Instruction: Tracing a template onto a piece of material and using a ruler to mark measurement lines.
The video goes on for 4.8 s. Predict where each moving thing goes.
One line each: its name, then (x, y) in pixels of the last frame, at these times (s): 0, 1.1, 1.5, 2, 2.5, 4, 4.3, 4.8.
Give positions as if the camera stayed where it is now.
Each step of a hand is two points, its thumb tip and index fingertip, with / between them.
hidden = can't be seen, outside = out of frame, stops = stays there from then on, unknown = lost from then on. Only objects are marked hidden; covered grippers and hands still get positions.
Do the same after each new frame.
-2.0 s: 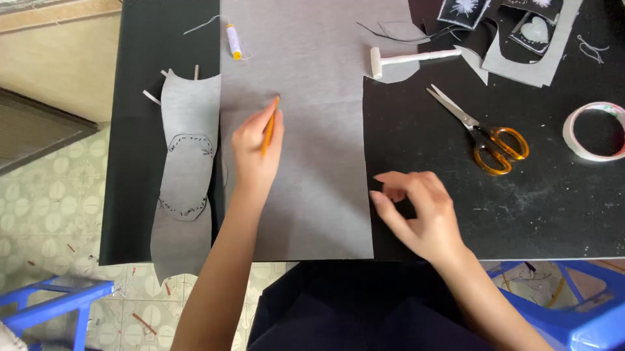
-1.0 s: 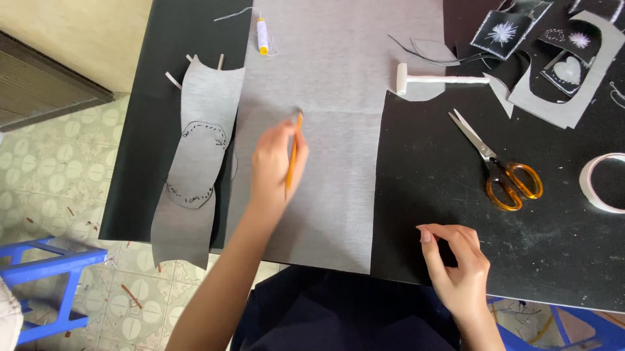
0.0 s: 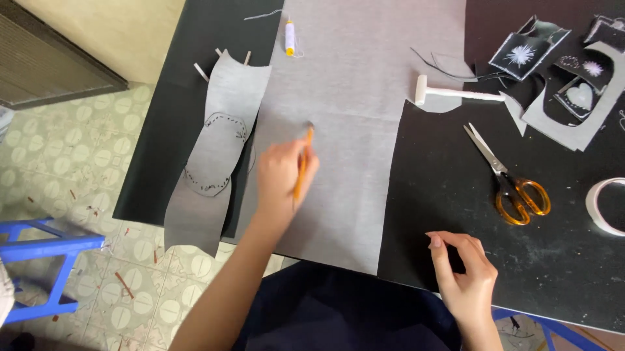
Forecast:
orange pencil: (303, 168) (326, 130) (327, 192) (330, 137) (344, 192) (298, 117) (346, 138) (324, 230)
left hand: (306, 149)/(304, 159) (320, 123)/(328, 101) (324, 184)/(333, 165) (331, 124)/(335, 109) (351, 178)/(356, 160) (303, 102)/(305, 90) (354, 122)/(362, 110) (329, 212)/(333, 183)

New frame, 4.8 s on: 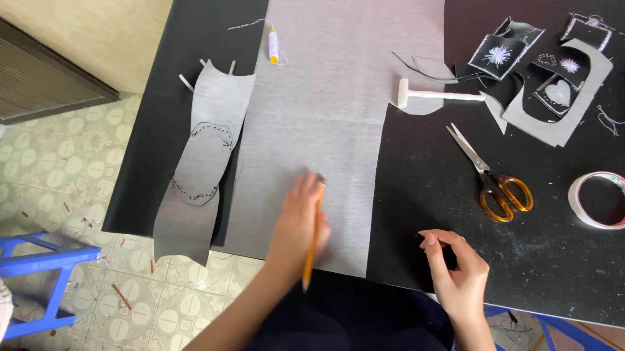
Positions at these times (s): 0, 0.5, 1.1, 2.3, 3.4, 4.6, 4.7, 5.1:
orange pencil: (314, 233) (303, 139) (295, 180) (296, 113) (267, 192) (324, 77) (316, 88) (274, 157)
left hand: (318, 214)/(321, 186) (298, 123)/(301, 105) (298, 162)/(303, 138) (297, 98)/(298, 85) (277, 172)/(286, 162) (343, 76)/(343, 101) (329, 92)/(319, 127) (285, 172)/(282, 193)

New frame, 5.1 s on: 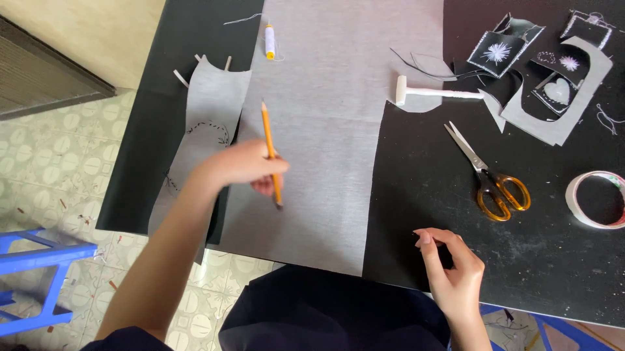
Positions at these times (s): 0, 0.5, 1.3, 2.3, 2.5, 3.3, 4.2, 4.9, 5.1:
orange pencil: (271, 154) (293, 138) (329, 88) (300, 160) (325, 152) (331, 107) (287, 146) (292, 152) (278, 185)
left hand: (283, 169)/(280, 190) (308, 122)/(288, 140) (352, 82)/(357, 75) (330, 180)/(316, 182) (354, 157)/(352, 156) (342, 105)/(346, 91) (296, 139)/(299, 131) (304, 145)/(311, 139) (288, 179)/(294, 175)
right hand: (424, 236)/(418, 234) (426, 238)/(418, 236) (428, 239)/(420, 237) (358, 262)/(357, 237) (344, 263)/(343, 235) (347, 258)/(347, 237) (349, 257)/(346, 238) stops

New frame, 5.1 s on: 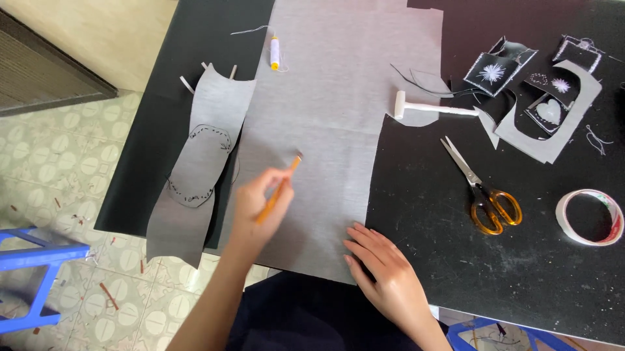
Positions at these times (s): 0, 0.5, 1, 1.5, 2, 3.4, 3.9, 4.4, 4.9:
orange pencil: (277, 191) (317, 161) (342, 116) (256, 208) (337, 183) (326, 234) (332, 71) (229, 193) (339, 184)
left hand: (287, 185)/(293, 182) (326, 155)/(335, 145) (349, 105)/(356, 99) (261, 194)/(276, 176) (344, 173)/(355, 150) (340, 222)/(356, 194) (339, 63)/(344, 52) (244, 182)/(253, 157) (352, 175)/(365, 152)

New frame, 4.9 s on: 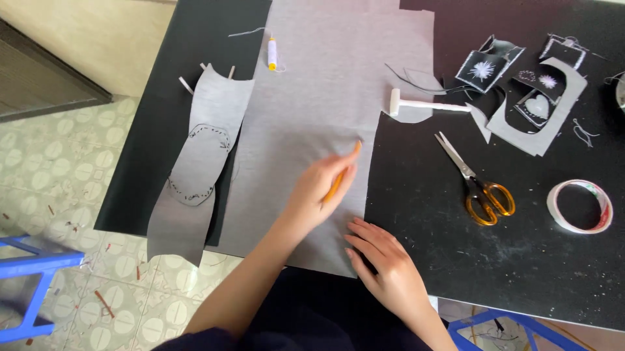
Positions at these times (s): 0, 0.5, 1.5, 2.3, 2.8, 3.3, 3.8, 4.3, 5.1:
orange pencil: (339, 178) (298, 99) (306, 220) (337, 98) (239, 185) (322, 160) (315, 89) (248, 186) (260, 127)
left hand: (351, 169)/(363, 146) (305, 92)/(308, 74) (318, 211)/(331, 187) (346, 90)/(350, 75) (251, 174)/(261, 153) (334, 149)/(342, 135) (324, 80)/(330, 69) (258, 173)/(270, 162) (263, 118)/(257, 138)
right hand: (348, 254)/(346, 238) (348, 255)/(347, 239) (349, 254)/(346, 239) (349, 256)/(347, 239) (349, 255)/(346, 239) (349, 256)/(346, 240) (350, 257)/(346, 240) (345, 252)/(345, 230) (340, 252)/(338, 221)

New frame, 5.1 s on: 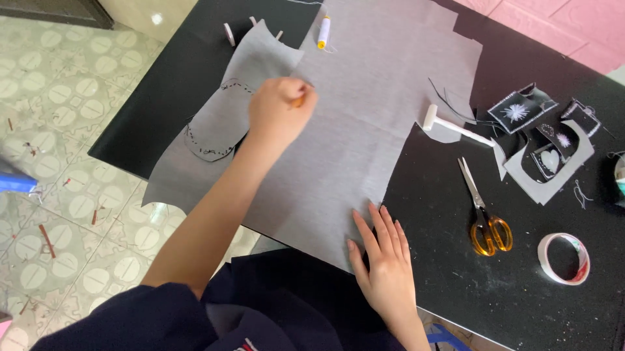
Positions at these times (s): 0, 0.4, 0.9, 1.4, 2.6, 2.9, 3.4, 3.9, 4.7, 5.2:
orange pencil: (299, 99) (355, 82) (336, 117) (334, 201) (349, 121) (287, 179) (363, 113) (394, 96) (358, 98) (386, 99)
left hand: (305, 91)/(292, 109) (358, 72)/(353, 82) (349, 108)/(358, 106) (353, 196)/(370, 193) (358, 113)/(369, 94) (294, 172)/(309, 138) (370, 102)/(376, 91) (392, 89)/(407, 75) (366, 88)/(369, 80) (378, 99)/(393, 78)

